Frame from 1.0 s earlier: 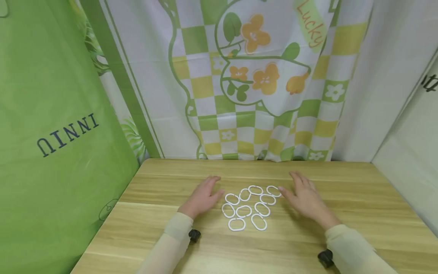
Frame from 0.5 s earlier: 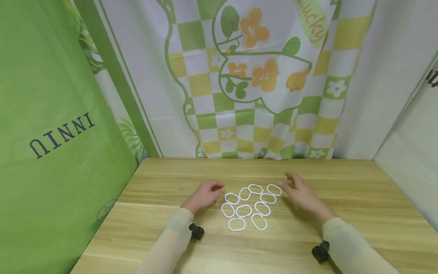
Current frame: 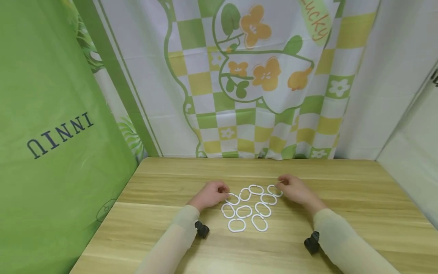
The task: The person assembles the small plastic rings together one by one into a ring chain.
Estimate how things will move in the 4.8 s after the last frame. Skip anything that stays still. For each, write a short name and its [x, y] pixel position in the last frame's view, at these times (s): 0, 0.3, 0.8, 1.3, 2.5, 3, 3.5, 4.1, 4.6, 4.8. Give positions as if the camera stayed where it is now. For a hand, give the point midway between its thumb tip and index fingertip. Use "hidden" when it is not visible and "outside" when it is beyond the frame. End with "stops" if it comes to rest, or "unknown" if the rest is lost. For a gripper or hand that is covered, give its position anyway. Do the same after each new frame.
white plastic ring: [233, 199] [234, 202] [233, 207] [233, 200] [245, 200] [249, 200] [253, 199] [253, 201] [249, 204] [249, 202]
white plastic ring: [275, 191] [275, 190] [275, 192] [275, 192] [260, 196] [258, 197] [256, 198] [255, 193] [252, 190] [250, 192]
left hand: [233, 193] [234, 196] [234, 201] [235, 193] [246, 195] [249, 197] [250, 199] [250, 204] [249, 195] [247, 195]
right hand: [279, 181] [277, 185] [275, 187] [276, 185] [264, 188] [262, 189] stops

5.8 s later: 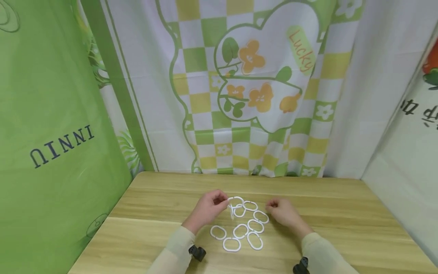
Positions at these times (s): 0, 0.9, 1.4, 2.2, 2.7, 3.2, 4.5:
white plastic ring: [232, 212] [233, 216] [234, 216] [239, 215] [240, 217] [242, 218] [242, 223]
white plastic ring: [235, 202] [237, 206] [238, 206] [242, 206] [244, 207] [247, 209] [245, 214]
white plastic ring: [261, 217] [261, 217] [262, 220] [262, 205] [255, 202] [251, 204] [248, 200]
left hand: [231, 201] [234, 204] [235, 204] [239, 204] [241, 205] stops
right hand: [269, 207] [261, 212] [262, 213] [267, 199] [261, 195] [257, 198] [256, 198]

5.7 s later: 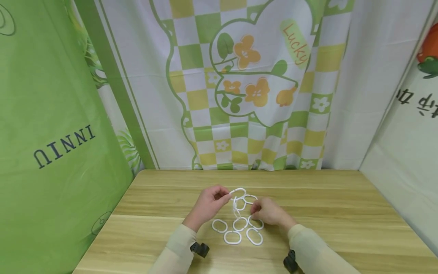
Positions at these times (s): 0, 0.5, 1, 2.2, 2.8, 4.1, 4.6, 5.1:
white plastic ring: [237, 212] [234, 213] [234, 216] [245, 223] [241, 222] [251, 222] [249, 223] [243, 223]
white plastic ring: [235, 205] [235, 204] [234, 206] [242, 214] [243, 215] [254, 215] [249, 214] [243, 215]
white plastic ring: [237, 194] [237, 195] [238, 196] [244, 202] [246, 204] [252, 205] [248, 205] [239, 206]
white plastic ring: [256, 222] [257, 223] [257, 224] [256, 199] [251, 201] [250, 196] [248, 195] [241, 194]
left hand: [234, 195] [233, 196] [233, 197] [241, 202] [244, 204] [248, 202] [245, 199] [238, 197]
right hand: [254, 215] [255, 216] [255, 216] [260, 190] [255, 193] [255, 187] [255, 190] [260, 189]

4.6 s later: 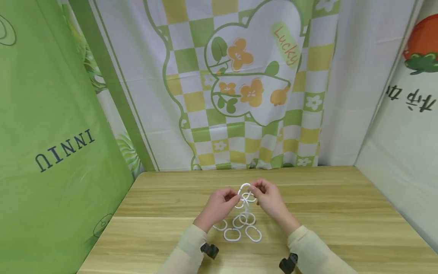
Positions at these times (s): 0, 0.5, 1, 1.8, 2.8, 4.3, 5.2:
white plastic ring: [247, 219] [241, 219] [228, 220] [221, 216] hidden hidden hidden
white plastic ring: [247, 211] [240, 211] [229, 212] [220, 209] hidden hidden hidden
white plastic ring: [246, 202] [237, 203] [228, 204] [218, 201] hidden hidden hidden
white plastic ring: [245, 192] [238, 192] [231, 193] [220, 190] [230, 194] [242, 208] [242, 213]
white plastic ring: [249, 197] [249, 197] [249, 197] [251, 201] [259, 203] [246, 208] [249, 203]
left hand: [243, 196] [235, 194] [227, 194] [217, 191] [226, 195] [239, 204] [238, 206]
right hand: [252, 187] [257, 186] [257, 192] [258, 199] [264, 197] [251, 199] [254, 194]

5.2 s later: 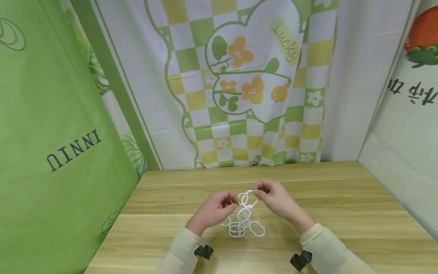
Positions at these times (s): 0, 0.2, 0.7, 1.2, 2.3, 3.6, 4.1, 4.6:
white plastic ring: [244, 209] [246, 209] [243, 207] [237, 202] hidden hidden hidden hidden
white plastic ring: [250, 199] [249, 198] [245, 195] [239, 192] [240, 196] [249, 208] [249, 212] [249, 213]
white plastic ring: [257, 229] [257, 229] [257, 229] [257, 229] [258, 232] [253, 210] [252, 215] [250, 218]
left hand: [241, 202] [243, 201] [241, 197] [234, 194] [236, 197] [246, 206] stops
right hand: [255, 191] [255, 189] [255, 191] [260, 214] [265, 226] [259, 202] [256, 207] [256, 210]

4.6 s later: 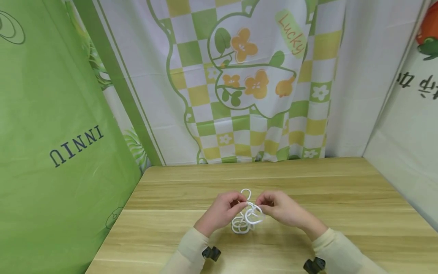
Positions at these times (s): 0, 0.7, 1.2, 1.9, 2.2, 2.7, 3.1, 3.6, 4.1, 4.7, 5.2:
white plastic ring: [253, 209] [247, 208] [237, 200] [215, 191] [207, 189] [210, 194] [217, 196] [224, 197] [229, 200] [231, 202] [232, 203]
white plastic ring: [254, 215] [248, 199] [239, 192] [216, 180] [208, 178] [212, 182] [220, 186] [227, 188] [232, 192] [234, 193] [237, 195]
white plastic ring: [246, 195] [246, 195] [246, 195] [246, 195] [244, 194] [243, 196] [246, 200] [250, 199] [250, 196] [247, 185] [243, 188]
left hand: [250, 204] [244, 198] [233, 191] [212, 180] [204, 179] [207, 182] [215, 185] [223, 188] [228, 191] [230, 193] [233, 194]
right hand: [260, 207] [255, 195] [253, 193] [251, 189] [250, 187] [248, 191] [250, 194] [255, 193] [256, 189] [255, 178] [251, 181]

